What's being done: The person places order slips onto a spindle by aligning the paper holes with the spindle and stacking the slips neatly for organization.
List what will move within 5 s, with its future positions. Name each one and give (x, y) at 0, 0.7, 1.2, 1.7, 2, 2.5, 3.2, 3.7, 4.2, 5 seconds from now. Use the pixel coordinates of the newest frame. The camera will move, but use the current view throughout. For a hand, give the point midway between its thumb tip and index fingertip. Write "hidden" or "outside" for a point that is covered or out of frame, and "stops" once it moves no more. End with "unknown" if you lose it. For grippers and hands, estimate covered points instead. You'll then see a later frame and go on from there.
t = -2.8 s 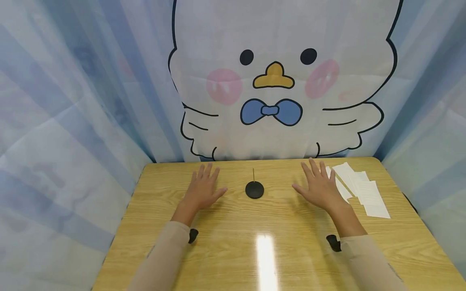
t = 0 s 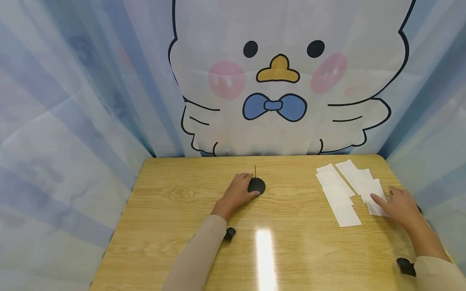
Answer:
white paper order slip: (374, 195) (375, 196) (375, 196) (375, 195) (375, 192) (373, 192) (370, 193) (366, 187) (356, 181) (338, 163)
left hand: (258, 182) (259, 185) (259, 184) (258, 184) (258, 184) (258, 184) (259, 185) (258, 184) (258, 183) (245, 172)
right hand: (382, 190) (382, 206) (381, 207) (380, 202) (382, 201) (382, 198) (383, 193) (379, 184) (368, 178) (350, 161)

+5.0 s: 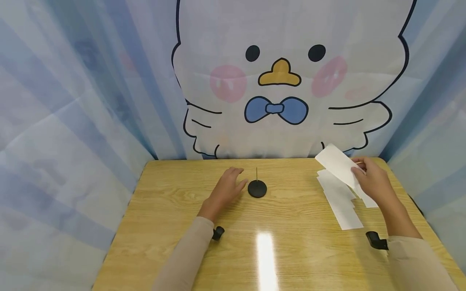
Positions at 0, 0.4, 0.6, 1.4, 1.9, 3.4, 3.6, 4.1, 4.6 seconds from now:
white paper order slip: (339, 166) (325, 158) (319, 156) (293, 157) (284, 158) (277, 166) stops
left hand: (247, 175) (246, 167) (247, 165) (258, 153) (264, 150) (258, 159) stops
right hand: (351, 163) (338, 155) (332, 154) (307, 153) (297, 153) (289, 163) stops

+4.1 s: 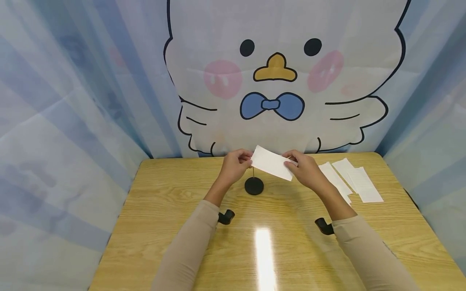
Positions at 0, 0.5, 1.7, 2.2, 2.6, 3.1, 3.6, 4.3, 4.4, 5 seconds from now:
white paper order slip: (272, 163) (273, 163) (271, 167) (272, 169) (272, 169) (271, 176) (270, 183) (270, 190) stops
left hand: (254, 159) (254, 159) (254, 161) (255, 161) (255, 162) (255, 167) (255, 171) (256, 177) stops
right hand: (285, 160) (285, 161) (283, 166) (282, 169) (282, 170) (282, 174) (282, 183) (282, 191) (282, 192) (281, 195)

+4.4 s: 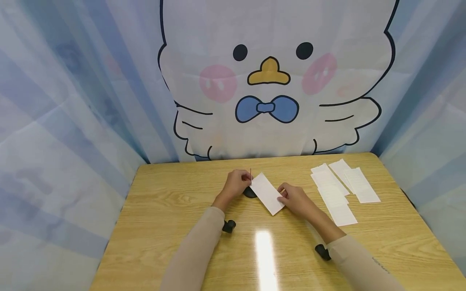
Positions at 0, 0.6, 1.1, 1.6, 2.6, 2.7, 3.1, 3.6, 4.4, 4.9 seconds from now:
right hand: (279, 194) (278, 197) (285, 195) (310, 186) (362, 182) (364, 183) (370, 186) (370, 191) stops

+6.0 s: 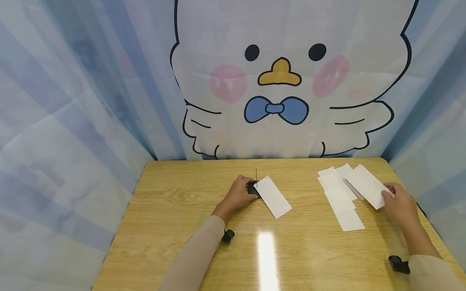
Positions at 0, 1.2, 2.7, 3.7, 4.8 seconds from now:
white paper order slip: (368, 186) (341, 167) (289, 158) (277, 162) (277, 170)
left hand: (258, 187) (254, 182) (258, 153) (258, 156) (258, 162)
right hand: (384, 186) (356, 167) (304, 157) (290, 160) (289, 168)

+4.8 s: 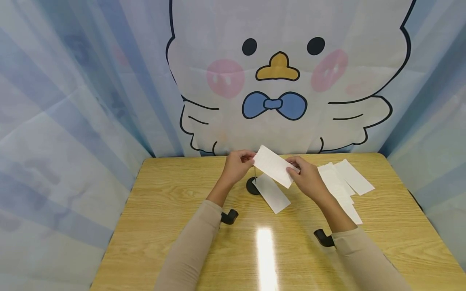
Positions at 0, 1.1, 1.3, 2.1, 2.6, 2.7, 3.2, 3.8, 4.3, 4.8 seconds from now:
white paper order slip: (275, 167) (274, 169) (274, 169) (273, 175) (272, 181) (272, 183) (271, 188) (271, 190) stops
left hand: (256, 158) (256, 160) (256, 160) (256, 164) (257, 168) (257, 170) (257, 174) stops
right hand: (287, 165) (286, 168) (285, 169) (284, 173) (284, 181) (283, 183) (283, 188) (282, 192) stops

